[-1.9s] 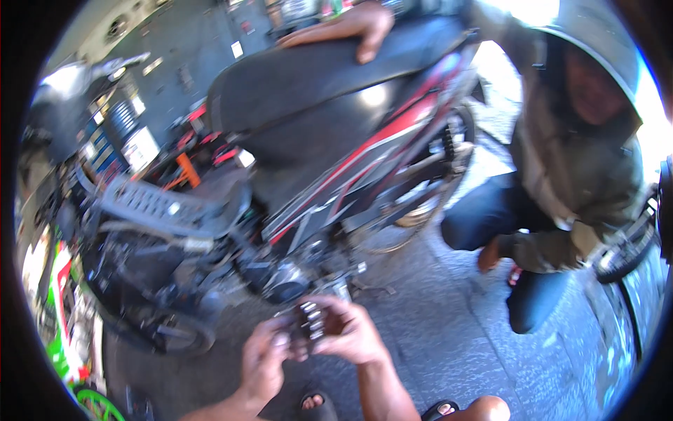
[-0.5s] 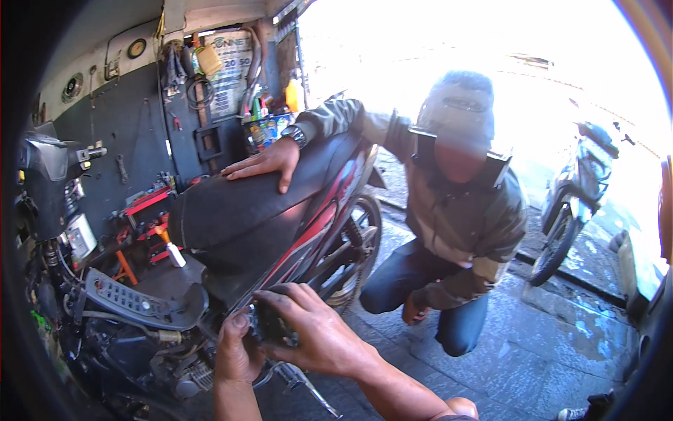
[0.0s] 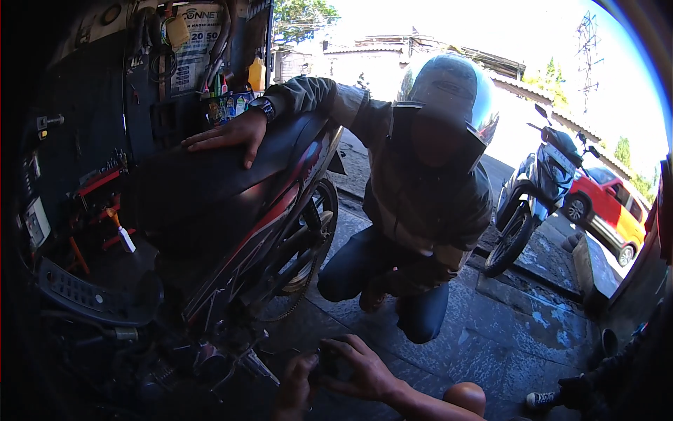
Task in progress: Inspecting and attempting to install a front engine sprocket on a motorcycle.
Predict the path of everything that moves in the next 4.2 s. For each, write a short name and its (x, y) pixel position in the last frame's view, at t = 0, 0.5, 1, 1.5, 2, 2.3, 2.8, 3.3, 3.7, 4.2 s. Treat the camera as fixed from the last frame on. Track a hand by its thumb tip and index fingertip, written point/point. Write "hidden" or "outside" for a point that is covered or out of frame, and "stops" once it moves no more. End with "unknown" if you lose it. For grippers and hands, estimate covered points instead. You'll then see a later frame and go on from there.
small toothed metal sprocket: (327, 364) (333, 362) (331, 359) (319, 357) (324, 358) (338, 359) (338, 358) (330, 358) (339, 357) (328, 353)
left hand: (306, 357)/(319, 353) (312, 362)/(323, 350) (303, 351)/(321, 345) (296, 351)/(314, 342) (301, 351)/(321, 345) (316, 352)/(335, 348) (317, 349)/(336, 347) (309, 349)/(328, 347) (323, 351)/(343, 351) (310, 350)/(337, 347)
right hand: (321, 377)/(321, 337) (330, 373)/(331, 337) (327, 372)/(329, 336) (317, 373)/(318, 335) (321, 372)/(323, 336) (332, 371)/(336, 335) (335, 368)/(337, 334) (327, 369)/(329, 335) (335, 373)/(336, 337) (338, 371)/(338, 332)

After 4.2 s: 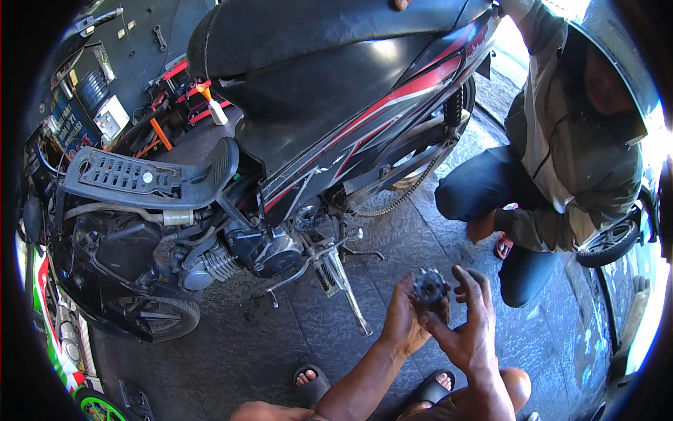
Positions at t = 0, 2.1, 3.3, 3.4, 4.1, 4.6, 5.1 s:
small toothed metal sprocket: (428, 287) (425, 300) (430, 297) (429, 295) (434, 298) stops
left hand: (409, 276)/(441, 282) (395, 280)/(427, 279) (410, 286)/(438, 291) (409, 285)/(438, 292) (420, 285)/(439, 290) (417, 286)/(438, 289) (415, 287)/(435, 290)
right hand: (433, 318)/(456, 269) (415, 318)/(442, 274) (578, 294)/(609, 281) (621, 299)/(638, 295) (427, 322)/(448, 273) (427, 320)/(444, 276) (423, 319)/(443, 277)

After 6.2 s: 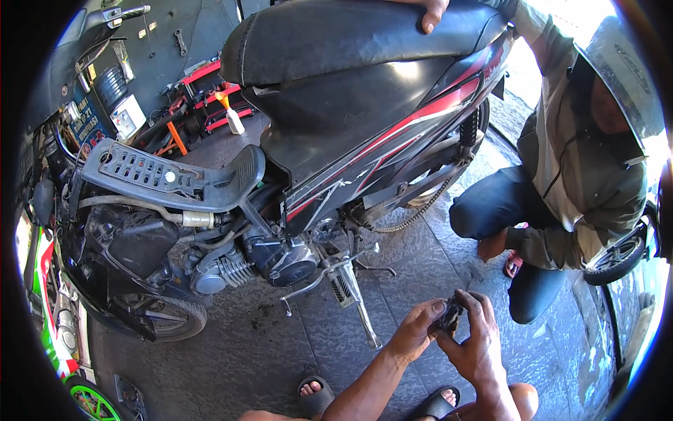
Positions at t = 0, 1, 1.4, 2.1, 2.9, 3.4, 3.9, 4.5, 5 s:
small toothed metal sprocket: (449, 315) (420, 300) (421, 298) (420, 298) (423, 300) (409, 288) (395, 283) (405, 286) (448, 305)
left hand: (437, 301)/(454, 308) (395, 284)/(435, 300) (392, 284)/(434, 305) (389, 284)/(432, 300) (391, 287)/(436, 301) (392, 275)/(428, 287) (377, 271)/(414, 282) (383, 272)/(419, 283) (419, 281)/(448, 288)
right hand: (441, 332)/(461, 292) (431, 340)/(452, 297) (430, 341)/(449, 299) (428, 341)/(444, 301) (430, 337)/(449, 296) unknown

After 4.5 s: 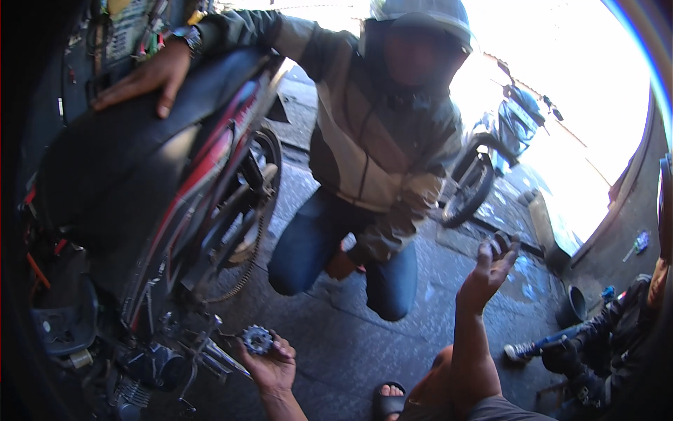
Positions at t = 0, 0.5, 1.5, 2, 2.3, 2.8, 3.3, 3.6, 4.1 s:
small toothed metal sprocket: (258, 340) (300, 338) (288, 341) (294, 346) (289, 349) (286, 350) stops
left hand: (233, 338)/(267, 332) (267, 330)/(293, 323) (259, 335)/(282, 324) (271, 338)/(289, 327) (267, 340)/(286, 330) (264, 342)/(286, 331) (261, 341)/(281, 329) (260, 340)/(281, 326) (267, 343)/(280, 330)
right hand: (486, 247)/(513, 233) (305, 357)/(300, 300) (295, 355)/(282, 313) (292, 360)/(277, 323) (288, 364)/(271, 326) (285, 366)/(270, 327) (286, 363)/(269, 328) (284, 361)/(270, 327) (281, 359)/(270, 326)

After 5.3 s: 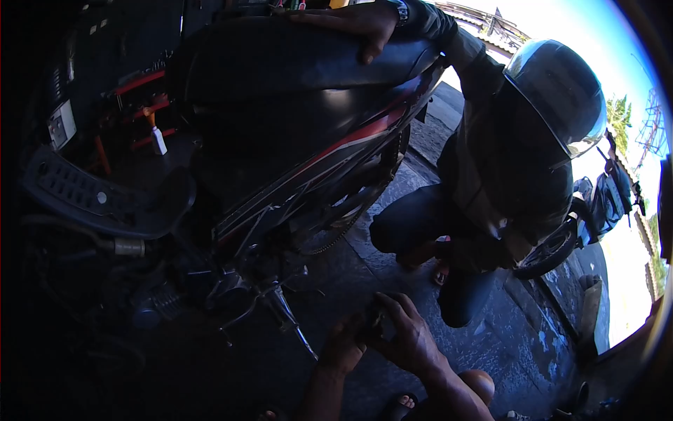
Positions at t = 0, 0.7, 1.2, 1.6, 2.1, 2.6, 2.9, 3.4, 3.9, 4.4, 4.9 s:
small toothed metal sprocket: (372, 322) (371, 320) (374, 322) (375, 322) (380, 325) (396, 328) (397, 327) (390, 325) (388, 325) (387, 326) (376, 320)
left hand: (357, 315)/(371, 310) (356, 313)/(373, 313) (358, 316)/(375, 316) (359, 317)/(377, 317) (365, 318)/(383, 318) (380, 322)/(399, 324) (380, 324)/(400, 323) (374, 321)/(393, 321) (369, 320)/(391, 321) (368, 320)/(388, 322) (353, 312)/(373, 308)
right hand: (366, 336)/(377, 294) (366, 336)/(375, 295) (366, 339)/(375, 297) (367, 340)/(377, 297) (375, 343)/(382, 300) (392, 344)/(399, 304) (392, 343)/(401, 304) (385, 345)/(392, 303) (384, 342)/(390, 301) (383, 342)/(391, 302) (373, 333)/(383, 295)

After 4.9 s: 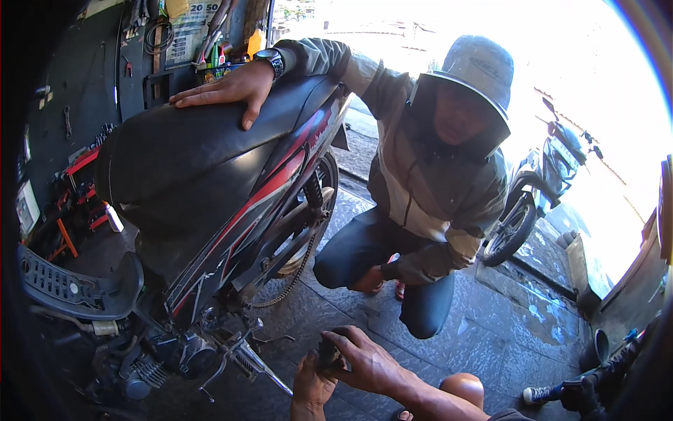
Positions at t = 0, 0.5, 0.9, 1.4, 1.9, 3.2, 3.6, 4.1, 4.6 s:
small toothed metal sprocket: (330, 355) (329, 359) (325, 359) (325, 359) (326, 359) (330, 360) (329, 358) (422, 315) (326, 339)
left hand: (309, 351)/(329, 343) (303, 348)/(325, 340) (301, 350)/(320, 341) (304, 350)/(322, 341) (304, 350)/(321, 341) (318, 357)/(333, 347) (308, 358)/(328, 345) (315, 348)/(324, 345) (278, 351)/(288, 351)
right hand: (329, 367)/(326, 332) (325, 371)/(321, 337) (320, 368)/(318, 337) (321, 371)/(318, 338) (322, 371)/(319, 337) (329, 371)/(327, 337) (328, 375)/(326, 334) (394, 332)/(442, 291) (321, 357)/(337, 314)

